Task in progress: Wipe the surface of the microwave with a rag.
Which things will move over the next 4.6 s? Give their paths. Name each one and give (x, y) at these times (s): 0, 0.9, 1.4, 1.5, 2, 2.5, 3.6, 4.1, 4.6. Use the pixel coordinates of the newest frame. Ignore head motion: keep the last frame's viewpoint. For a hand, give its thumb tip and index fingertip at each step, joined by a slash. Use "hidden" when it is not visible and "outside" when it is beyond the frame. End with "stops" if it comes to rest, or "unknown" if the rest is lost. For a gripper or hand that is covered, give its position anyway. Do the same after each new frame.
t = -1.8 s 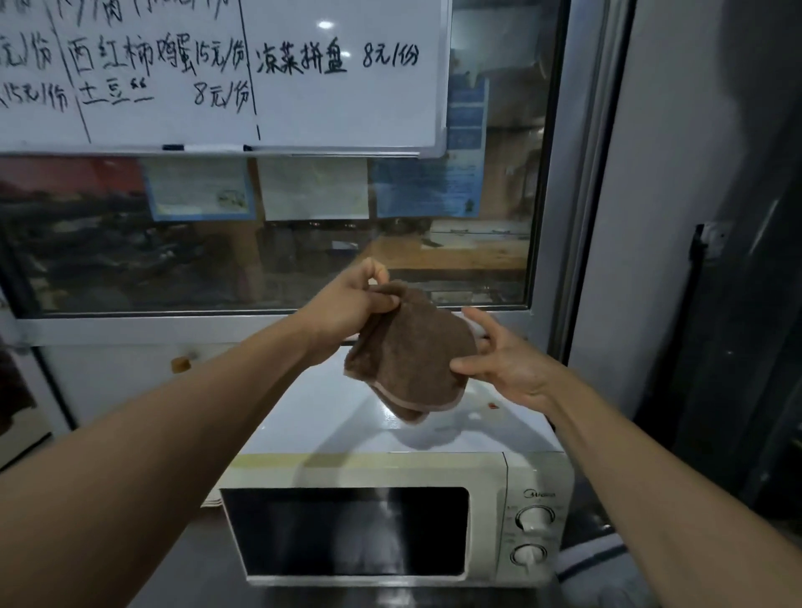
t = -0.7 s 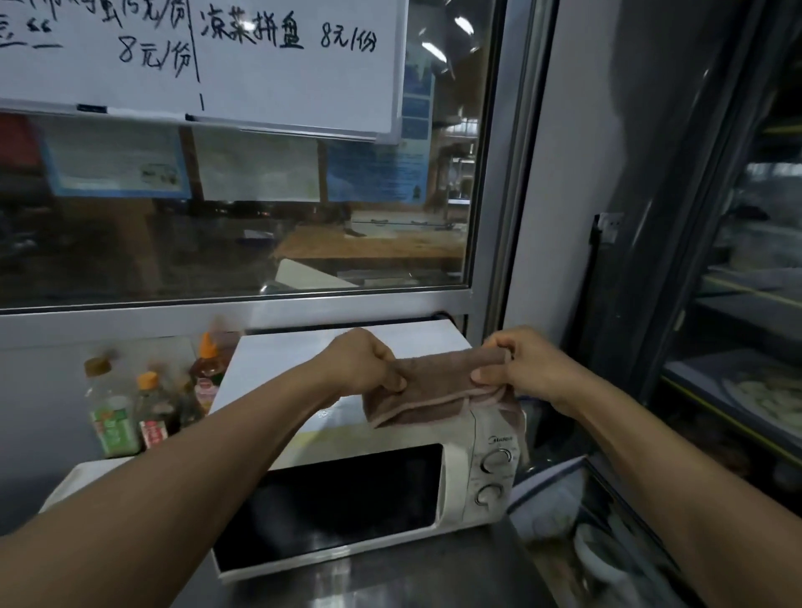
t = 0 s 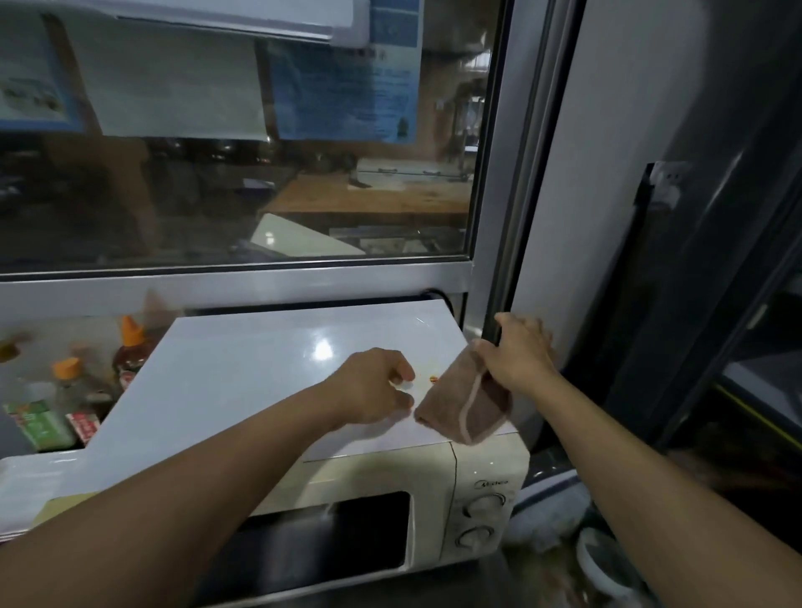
brown rag: (466, 397) (429, 324) (433, 344) (424, 334) (346, 335) (323, 334) (255, 330) (183, 344) (158, 380)
left hand: (412, 398)/(413, 375) (348, 332)/(350, 317) (347, 332)/(348, 316) (345, 332)/(349, 314) (264, 341)/(264, 327) (235, 342)/(238, 326) (145, 392)/(145, 356) (146, 393)/(144, 364) (119, 432)/(80, 422)
right hand: (480, 332)/(492, 319) (429, 295)/(436, 298) (431, 314)/(431, 309) (421, 305)/(422, 299) (335, 314)/(332, 306) (309, 321)/(314, 316) (252, 323)/(235, 307) (168, 331)/(152, 326) (137, 359)/(123, 375)

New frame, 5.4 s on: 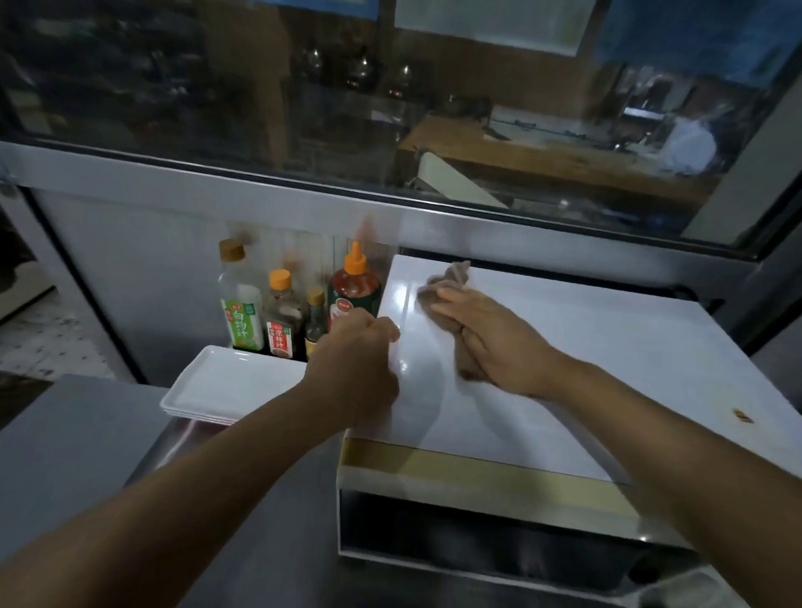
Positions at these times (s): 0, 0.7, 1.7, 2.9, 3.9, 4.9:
brown rag: (451, 313) (533, 372) (729, 380) (783, 429) (646, 438) (382, 430)
left hand: (388, 362)/(399, 323) (480, 364)/(473, 322) (637, 405)/(631, 373) (561, 431)/(551, 396) (389, 421)/(382, 376) (347, 457)/(356, 408)
right hand: (463, 324)/(435, 298) (552, 378)/(515, 351) (739, 403)/(707, 368) (695, 454)/(692, 416) (628, 416)/(611, 375) (356, 435)/(349, 375)

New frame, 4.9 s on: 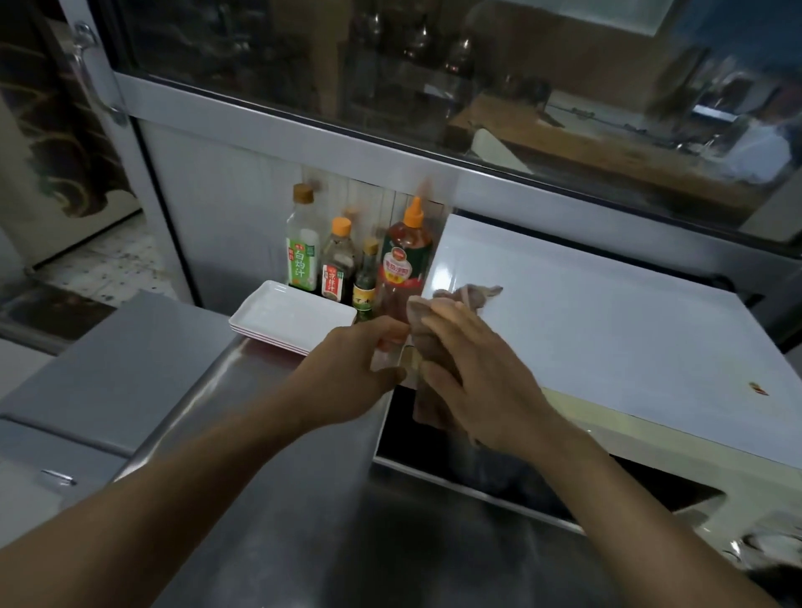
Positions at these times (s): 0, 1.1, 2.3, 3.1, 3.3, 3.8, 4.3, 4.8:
brown rag: (439, 345) (482, 387) (677, 433) outside outside outside (794, 518) outside
left hand: (406, 363)/(416, 327) (391, 353)/(410, 326) (531, 409)/(542, 381) (693, 462)/(707, 447) (708, 469)/(703, 454) (716, 459)/(704, 441) (719, 459)/(710, 444) (715, 453)/(714, 447)
right hand: (418, 343)/(415, 299) (471, 393)/(467, 343) (641, 453)/(665, 414) (782, 495)/outside (775, 503)/(797, 454) outside outside (756, 500)/outside

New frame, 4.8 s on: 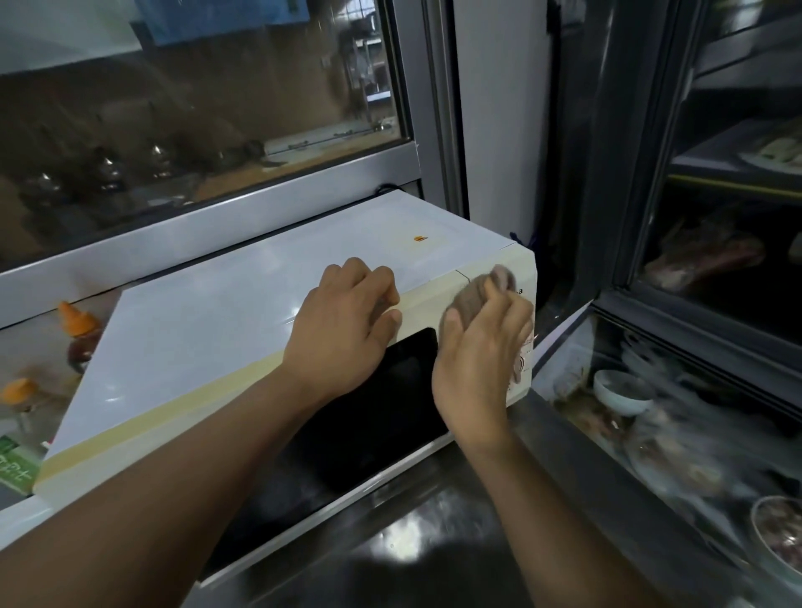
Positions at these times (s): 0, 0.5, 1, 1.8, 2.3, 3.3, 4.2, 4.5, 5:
brown rag: (480, 298) (447, 324) (455, 362) (447, 429) (449, 344) (525, 294) (539, 349) (511, 357) (529, 345)
right hand: (449, 314)/(485, 275) (420, 344)/(462, 289) (434, 362)/(468, 319) (455, 425)/(492, 395) (437, 353)/(473, 314) (530, 282)/(542, 274) (537, 333)/(553, 342) (509, 352)/(519, 347) (542, 345)/(545, 328)

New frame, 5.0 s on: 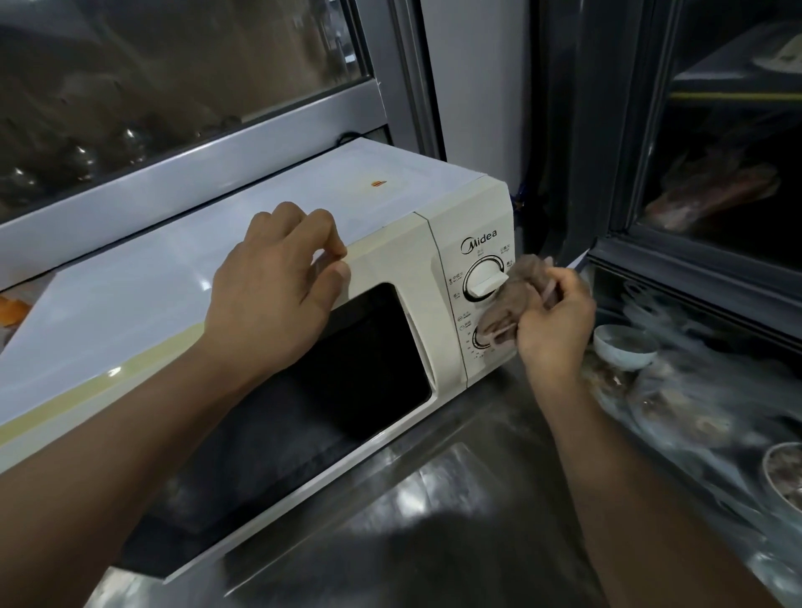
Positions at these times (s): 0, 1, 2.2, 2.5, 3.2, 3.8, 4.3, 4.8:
brown rag: (514, 298) (467, 393) (505, 315) (504, 377) (471, 390) (481, 377) (521, 317) (514, 226)
right hand: (527, 298)/(530, 278) (480, 381)/(470, 357) (511, 307)/(518, 300) (509, 359)/(516, 357) (495, 371)/(503, 365) (502, 364)/(508, 359) (520, 298)/(519, 283) (507, 202)/(505, 180)

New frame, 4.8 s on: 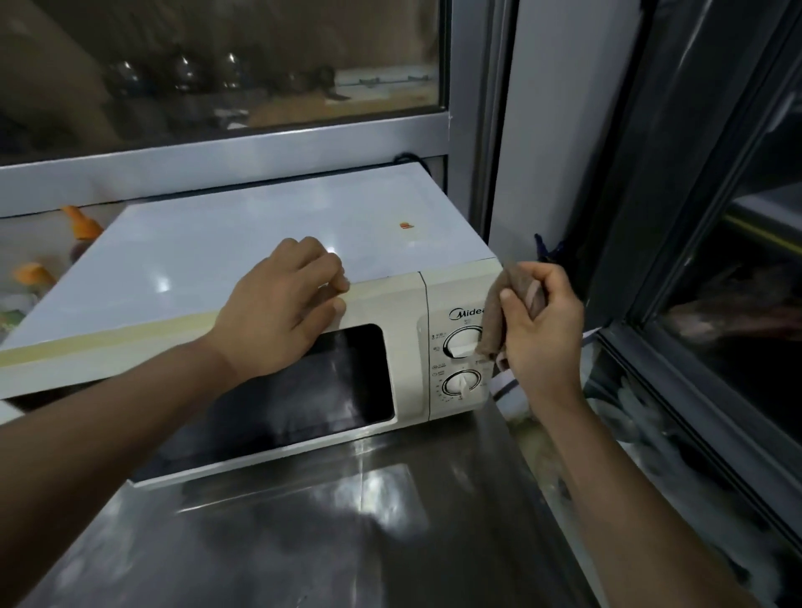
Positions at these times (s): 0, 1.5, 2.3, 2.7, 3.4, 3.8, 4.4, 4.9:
brown rag: (504, 311) (416, 360) (418, 391) (385, 437) (364, 439) (337, 438) (374, 438) (273, 459)
left hand: (344, 297)/(342, 289) (280, 309)/(312, 288) (279, 307)/(314, 284) (281, 301)/(312, 280) (152, 340)/(181, 307) (151, 339)/(179, 304) (151, 338)/(177, 306) (44, 355)/(78, 326)
right hand: (505, 288)/(510, 269) (391, 375)/(417, 354) (392, 395)/(425, 381) (391, 420)/(420, 417) (386, 425)/(398, 428) (348, 436)/(354, 426) (389, 428)/(400, 428) (296, 451)/(291, 456)

